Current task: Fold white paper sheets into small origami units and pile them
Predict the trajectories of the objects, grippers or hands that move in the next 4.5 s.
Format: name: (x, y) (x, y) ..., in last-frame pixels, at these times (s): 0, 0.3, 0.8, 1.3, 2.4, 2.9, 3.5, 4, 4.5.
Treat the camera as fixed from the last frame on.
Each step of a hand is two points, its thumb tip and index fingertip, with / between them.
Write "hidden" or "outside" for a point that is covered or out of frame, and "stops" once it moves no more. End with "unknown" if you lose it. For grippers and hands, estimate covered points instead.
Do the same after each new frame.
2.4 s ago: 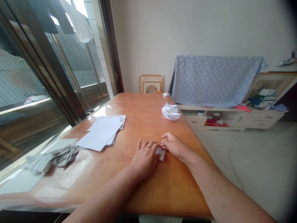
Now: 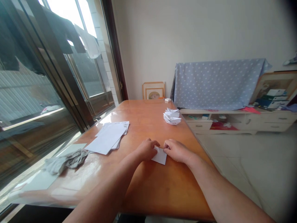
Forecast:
small folded white paper: (160, 155) (160, 158) (159, 149) (162, 146) (157, 138) (156, 137) (161, 144) (159, 144) (156, 148)
left hand: (154, 152)/(158, 147) (155, 152)/(155, 150) (156, 143)/(153, 143) (153, 147)/(153, 145) (152, 139)/(155, 139) (152, 137)/(155, 138) (154, 136)/(152, 143) (157, 135)/(153, 142) (156, 135)/(154, 141)
right hand: (166, 150)/(166, 152) (165, 150)/(165, 150) (161, 139)/(161, 144) (163, 137)/(164, 142) (163, 139)/(159, 138) (163, 139)/(159, 137) (165, 134)/(164, 139) (163, 135)/(161, 141) (159, 139)/(160, 146)

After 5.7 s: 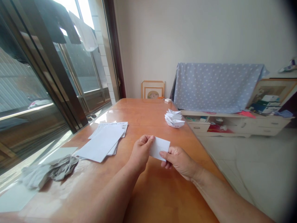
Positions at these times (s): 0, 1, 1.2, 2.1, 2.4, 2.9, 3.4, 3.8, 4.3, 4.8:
small folded white paper: (160, 149) (164, 149) (165, 147) (169, 150) (164, 142) (164, 141) (165, 143) (159, 147) (159, 157) (159, 162)
left hand: (157, 136)/(155, 144) (164, 146)/(165, 145) (163, 146)/(162, 151) (164, 149)/(162, 152) (158, 144)/(160, 144) (159, 145)/(161, 141) (159, 144)/(157, 137) (153, 145)/(152, 138) (154, 153)/(154, 148) (150, 158)/(155, 157)
right hand: (161, 152)/(162, 160) (166, 148)/(166, 151) (169, 146)/(168, 148) (171, 143)/(169, 144) (176, 139)/(174, 136) (178, 138)/(174, 135) (173, 143)/(172, 133) (172, 146)/(169, 136) (170, 159)/(162, 155) (168, 166)/(162, 163)

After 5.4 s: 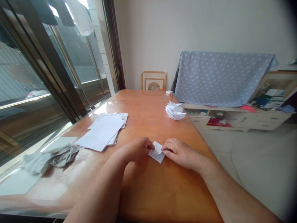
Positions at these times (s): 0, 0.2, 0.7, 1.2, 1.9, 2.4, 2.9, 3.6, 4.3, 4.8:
left hand: (146, 151)/(154, 153) (145, 152)/(154, 151) (143, 154)/(148, 154) (143, 157)/(147, 156) (147, 153)/(146, 155) (147, 151)/(144, 154) (147, 151)/(146, 154) (147, 151)/(145, 154) (146, 150)/(145, 155) (143, 152)/(145, 156)
right hand: (166, 152)/(162, 154) (166, 151)/(163, 154) (165, 151)/(165, 156) (165, 149)/(164, 154) (163, 146)/(166, 151) (163, 147)/(167, 151) (164, 148)/(167, 149) (163, 148)/(158, 147) (164, 149)/(156, 148) (164, 149)/(156, 147)

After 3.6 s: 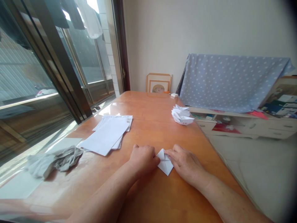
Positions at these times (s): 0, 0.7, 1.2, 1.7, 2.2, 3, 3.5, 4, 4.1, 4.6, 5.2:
left hand: (154, 158)/(152, 162) (153, 157)/(151, 162) (150, 159)/(151, 164) (149, 161)/(153, 162) (152, 156)/(152, 159) (157, 160)/(165, 162) (158, 161)/(164, 162) (156, 160)/(165, 162) (155, 160)/(165, 162) (155, 158)/(166, 157) (152, 158)/(160, 156)
right hand: (171, 155)/(165, 153) (172, 157)/(163, 154) (172, 157)/(162, 154) (171, 156)/(162, 154) (172, 156)/(163, 154) (177, 152)/(177, 155) (175, 154)/(179, 157) (176, 155)/(176, 157) (173, 157)/(170, 159) (170, 165)/(166, 166) (169, 166)/(168, 169)

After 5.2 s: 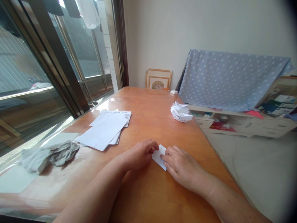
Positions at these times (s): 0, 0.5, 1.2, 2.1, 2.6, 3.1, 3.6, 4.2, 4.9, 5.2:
small folded white paper: (161, 157) (161, 156) (163, 157) (165, 157) (163, 157) (162, 156) (162, 142) (166, 138) (163, 153) (164, 156)
left hand: (150, 154)/(157, 152) (149, 154)/(152, 153) (151, 155)/(161, 157) (152, 157)/(160, 159) (152, 156)/(162, 153) (152, 154)/(158, 149) (157, 143)/(155, 143) (167, 149)/(167, 144) (152, 156)/(158, 157) (151, 158)/(156, 160)
right hand: (166, 162)/(165, 165) (166, 161)/(164, 164) (168, 162)/(166, 165) (180, 152)/(183, 162) (171, 155)/(172, 160) (173, 152)/(174, 155) (175, 140)/(175, 137) (169, 145)/(165, 142) (175, 159)/(171, 160) unknown

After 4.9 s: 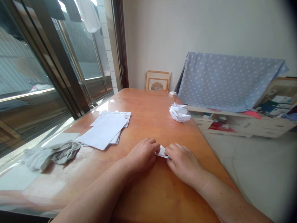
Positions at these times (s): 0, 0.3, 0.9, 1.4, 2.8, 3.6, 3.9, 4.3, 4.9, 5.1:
left hand: (151, 155)/(157, 155) (150, 156)/(155, 159) (154, 152)/(156, 153) (153, 152)/(154, 150) (158, 149)/(160, 151) (163, 152)/(161, 151) stops

